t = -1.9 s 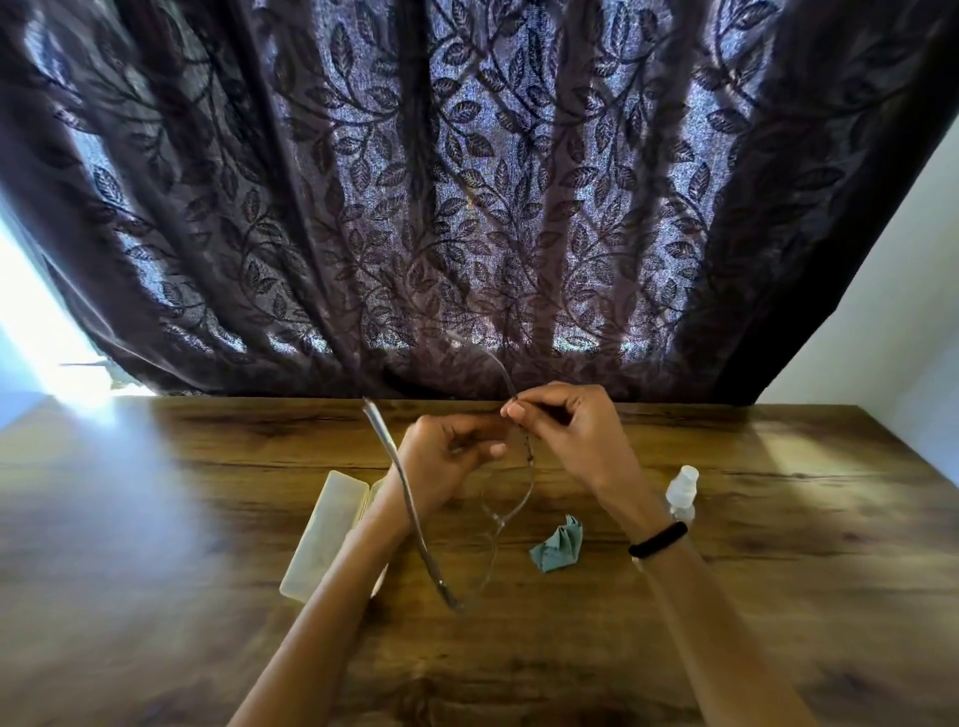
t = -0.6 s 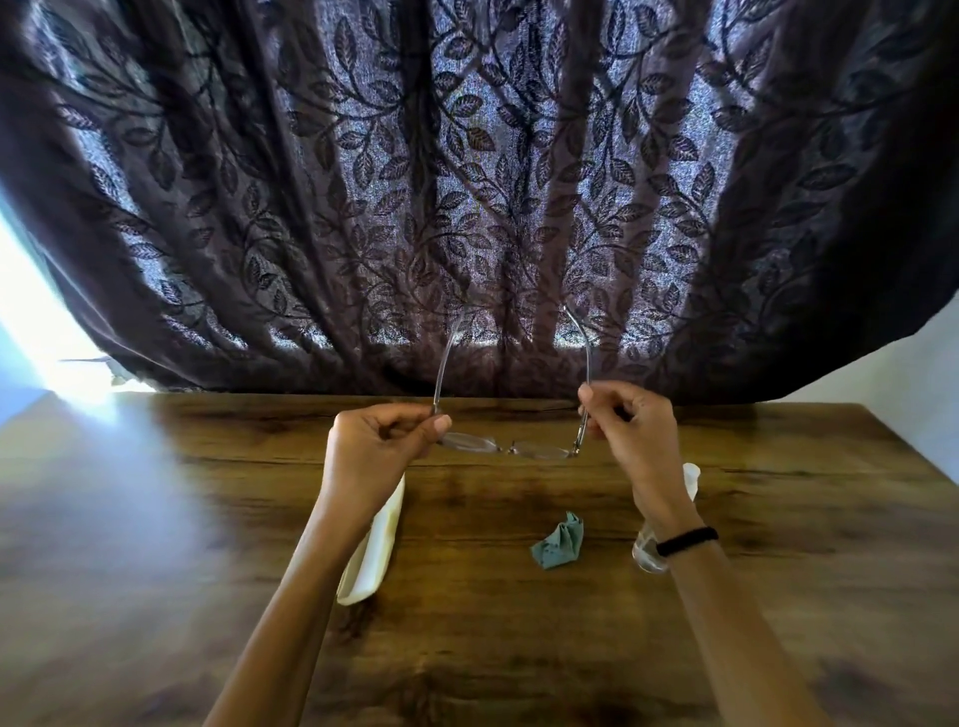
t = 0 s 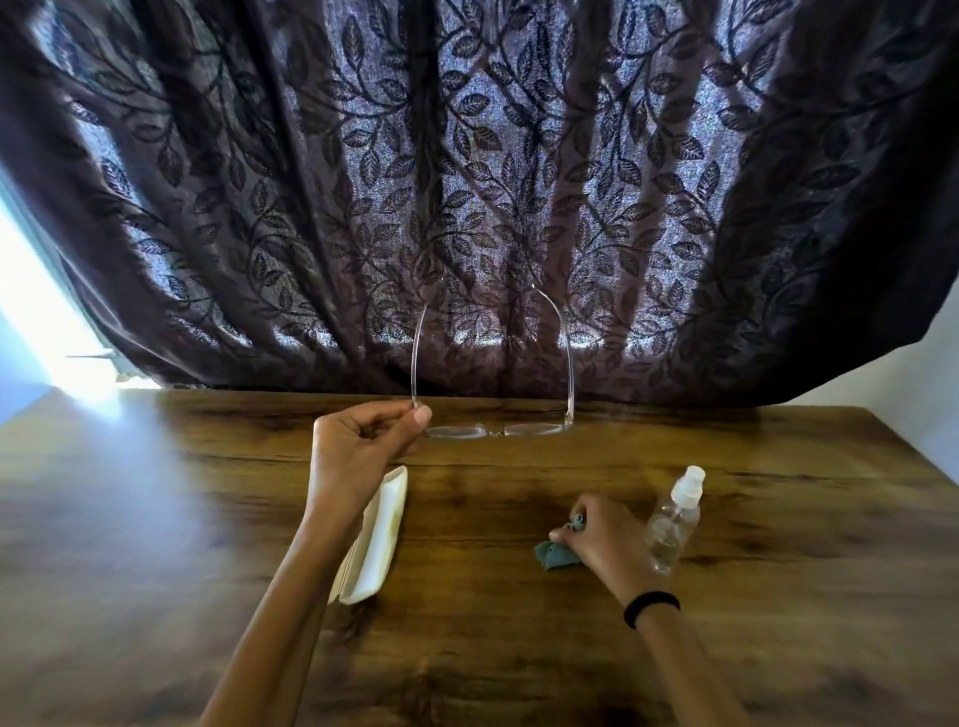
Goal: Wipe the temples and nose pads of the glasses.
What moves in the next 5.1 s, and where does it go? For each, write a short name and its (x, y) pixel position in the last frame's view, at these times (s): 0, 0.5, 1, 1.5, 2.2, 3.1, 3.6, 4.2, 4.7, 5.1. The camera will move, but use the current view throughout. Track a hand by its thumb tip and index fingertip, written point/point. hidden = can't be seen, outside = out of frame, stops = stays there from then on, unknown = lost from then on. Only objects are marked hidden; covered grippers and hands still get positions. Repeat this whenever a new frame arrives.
clear-framed eyeglasses: (494, 430) (489, 429) (507, 437) (510, 443) (526, 471) (522, 473) (509, 438) (522, 461) (535, 512) (521, 514)
green cleaning cloth: (559, 549) (607, 422) (583, 420) (582, 422) (595, 391) (596, 383) (572, 408) (583, 393) (596, 402) (598, 403)
left hand: (427, 412)/(423, 402) (427, 410)/(421, 400) (440, 417)/(436, 400) (450, 420)/(449, 409) (462, 446)/(467, 438) (455, 434)/(457, 426) (441, 412)/(439, 406) (457, 431)/(460, 426) (481, 473)/(479, 474) (476, 474)/(475, 472)
right hand: (548, 528)/(567, 519) (597, 433)/(602, 397) (598, 406)/(606, 396) (586, 405)/(602, 386) (590, 367)/(605, 350) (591, 350)/(599, 342) (575, 375)/(588, 370) (583, 367)/(599, 363) (589, 370)/(604, 372) (579, 370)/(592, 375)

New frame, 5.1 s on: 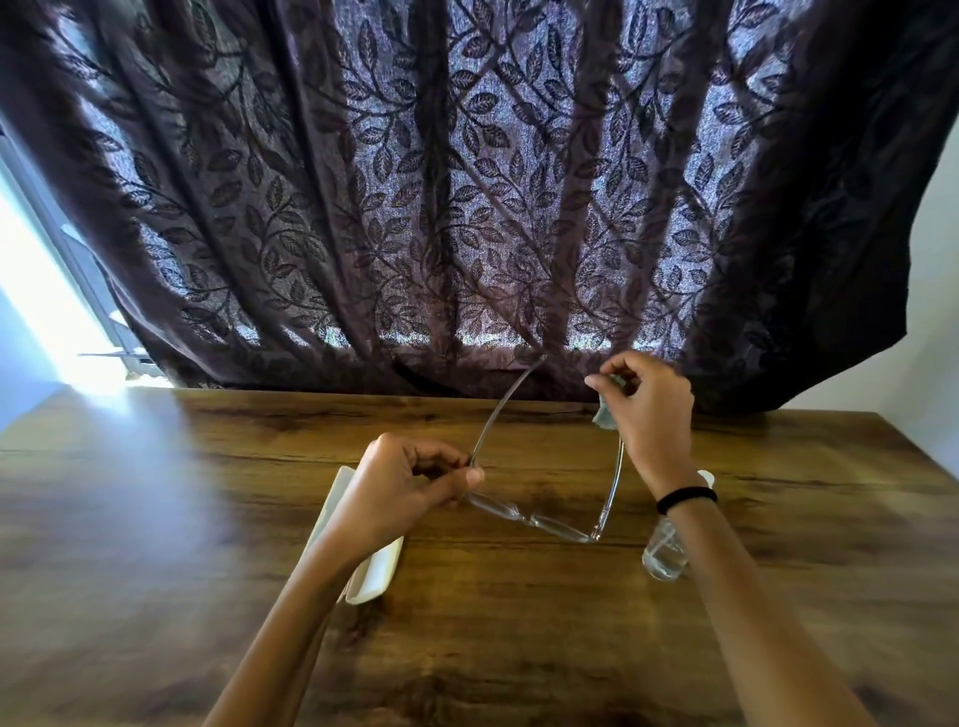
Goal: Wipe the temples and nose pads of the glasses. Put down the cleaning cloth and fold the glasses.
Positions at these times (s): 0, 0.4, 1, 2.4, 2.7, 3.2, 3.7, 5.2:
clear-framed eyeglasses: (529, 517) (502, 473) (501, 460) (521, 466) (520, 465) (519, 468) (538, 470) (548, 450)
green cleaning cloth: (607, 406) (622, 401) (592, 555) (599, 566) stops
left hand: (484, 476)/(483, 474) (438, 442)/(439, 436) (431, 435)/(433, 432) (453, 450)/(452, 437) (453, 446)/(453, 430) (455, 445)/(456, 428) (477, 451)/(474, 434) (486, 475)/(496, 469)
right hand: (587, 373)/(600, 378) (618, 367)/(627, 367) (568, 547)/(572, 532) (593, 422)/(589, 402) (570, 453)/(556, 433) (572, 476)/(550, 452) (597, 465)/(564, 451) (613, 409)/(608, 391)

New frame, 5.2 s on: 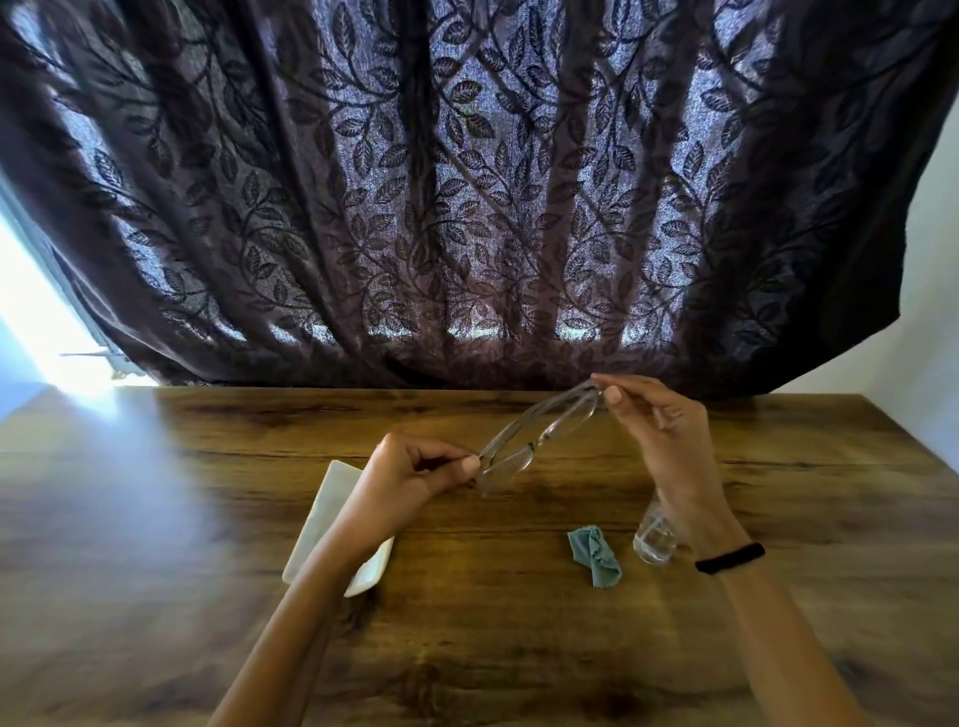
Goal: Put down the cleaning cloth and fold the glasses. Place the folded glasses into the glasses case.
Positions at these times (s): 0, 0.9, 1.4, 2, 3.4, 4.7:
clear-framed eyeglasses: (536, 438) (332, 455) (336, 503) (344, 513) (355, 523) (362, 525)
left hand: (475, 464)/(485, 459) (313, 501)/(332, 500) (360, 555)/(355, 550) (365, 555)/(358, 542) (345, 564)/(341, 548) (445, 498)/(439, 470)
right hand: (600, 396)/(595, 377) (417, 405)/(417, 403) (392, 452)/(391, 443) (406, 464)/(405, 459) (435, 487)/(429, 487) (495, 455)/(490, 449)

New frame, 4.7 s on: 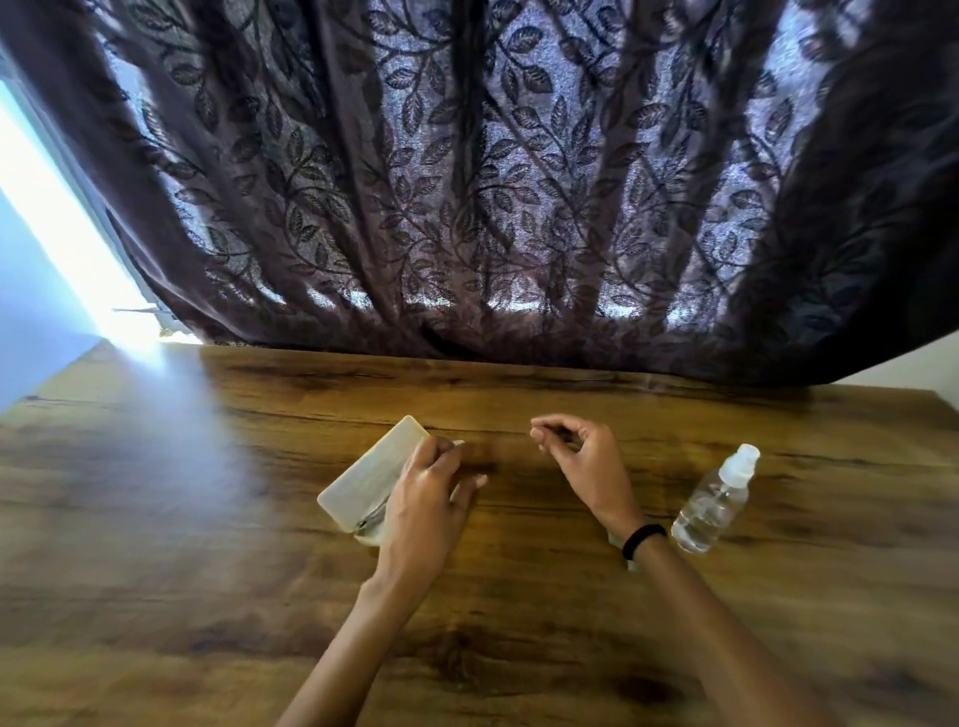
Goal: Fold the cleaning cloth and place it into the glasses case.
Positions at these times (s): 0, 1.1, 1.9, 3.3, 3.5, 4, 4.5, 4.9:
green cleaning cloth: (619, 546) (619, 518) (574, 507) (559, 500) (556, 499) (560, 501) (563, 500) (567, 495)
left hand: (483, 472)/(477, 443) (592, 510)/(600, 496) (563, 479)/(559, 461) (534, 494)/(529, 484) (526, 485)/(518, 470) (542, 505)/(540, 484) (545, 501)/(543, 481) (544, 509)/(548, 489)
right hand: (534, 432)/(529, 425) (618, 505)/(611, 483) (560, 472)/(560, 471) (581, 492)/(576, 486) (571, 478)/(574, 473) (562, 500)/(574, 494) (568, 495)/(578, 481) (580, 482)/(586, 437)

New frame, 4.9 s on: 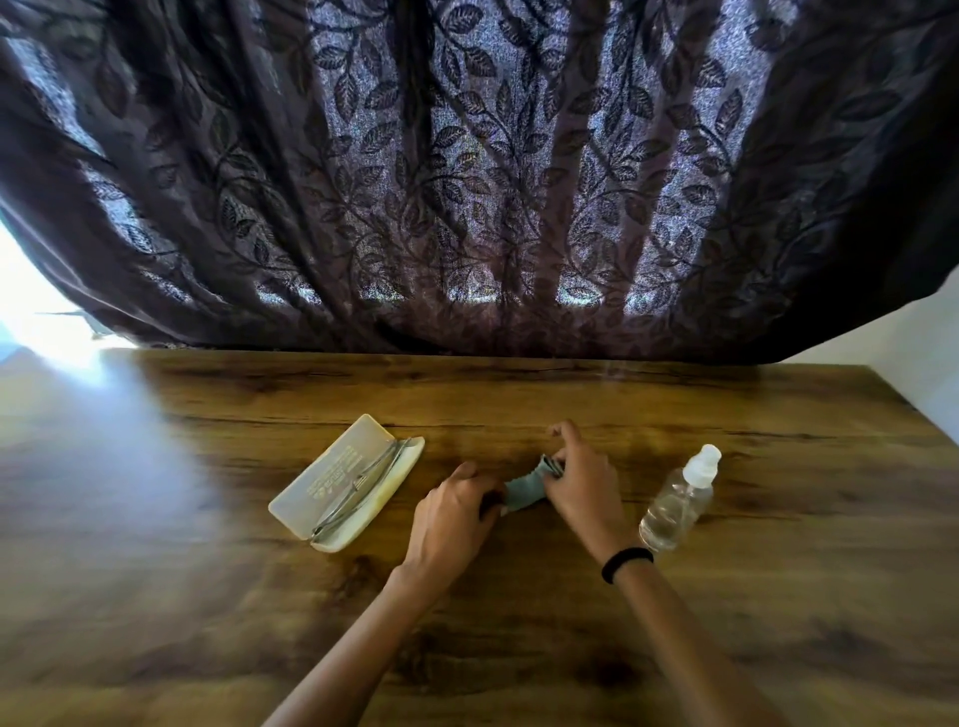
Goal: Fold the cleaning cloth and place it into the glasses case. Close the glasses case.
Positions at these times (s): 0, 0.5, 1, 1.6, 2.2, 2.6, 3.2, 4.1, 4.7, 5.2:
green cleaning cloth: (526, 487) (507, 494) (516, 492) (489, 474) (337, 456) (345, 473) (365, 486) (368, 484) (368, 484) hidden
pale yellow glasses case: (346, 483) (346, 483) (346, 483) (346, 483) (346, 483) (346, 483) (346, 483) (358, 487) (369, 487) (375, 480)
left hand: (506, 501)/(510, 481) (491, 497)/(497, 479) (510, 483)/(496, 463) (493, 480)/(482, 476) (329, 459)/(322, 460) (336, 481)/(336, 483) (326, 449)/(315, 444) (315, 446)/(329, 447) (343, 466)/(355, 453) (379, 514)/(369, 462)
right hand: (542, 472)/(546, 426) (504, 497)/(510, 433) (528, 481)/(535, 473) (496, 469)/(498, 458) (343, 452)/(351, 439) (348, 467)/(360, 461) (366, 474)/(380, 465) (386, 520)/(398, 463) (380, 519)/(419, 428) (376, 506)/(421, 426)

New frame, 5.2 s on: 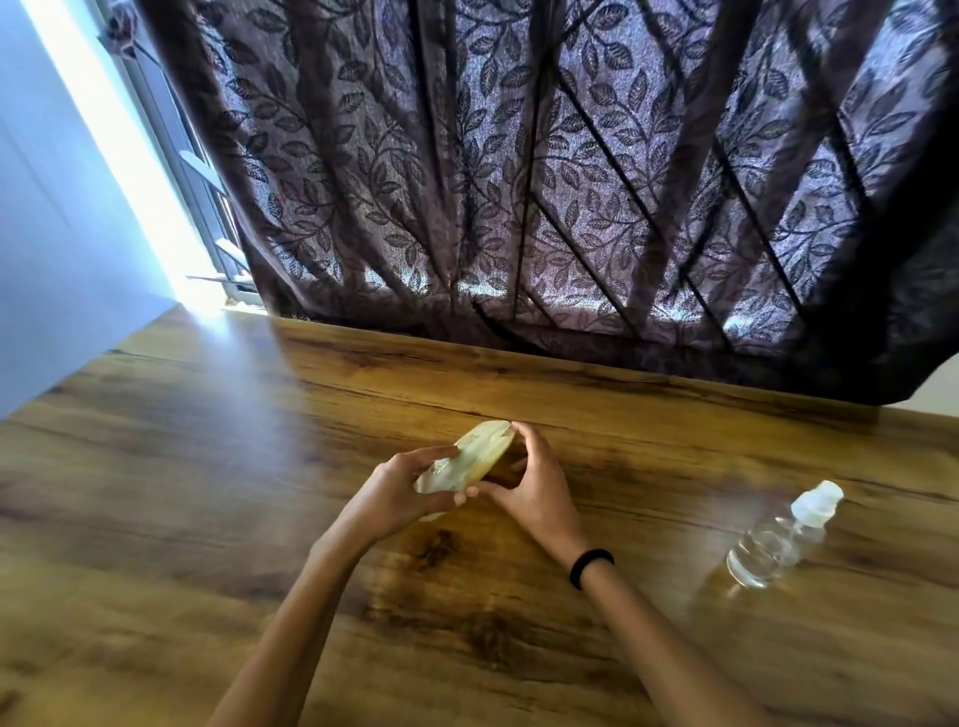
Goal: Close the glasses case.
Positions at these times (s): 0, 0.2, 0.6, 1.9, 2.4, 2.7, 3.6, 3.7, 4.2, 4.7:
left hand: (465, 494)/(459, 445) (455, 502)/(457, 441) (455, 525)/(455, 436) (453, 501)/(454, 436) (456, 499)/(454, 434) (458, 501)/(447, 428) (457, 501)/(456, 439) (458, 502)/(457, 439) (459, 499)/(460, 441) (478, 505)/(466, 443)
right hand: (462, 487)/(510, 419) (462, 486)/(510, 419) (462, 485)/(509, 418) (471, 477)/(504, 418) (472, 476)/(504, 425) (472, 473)/(503, 428) (474, 474)/(506, 407) (476, 474)/(498, 415) stops

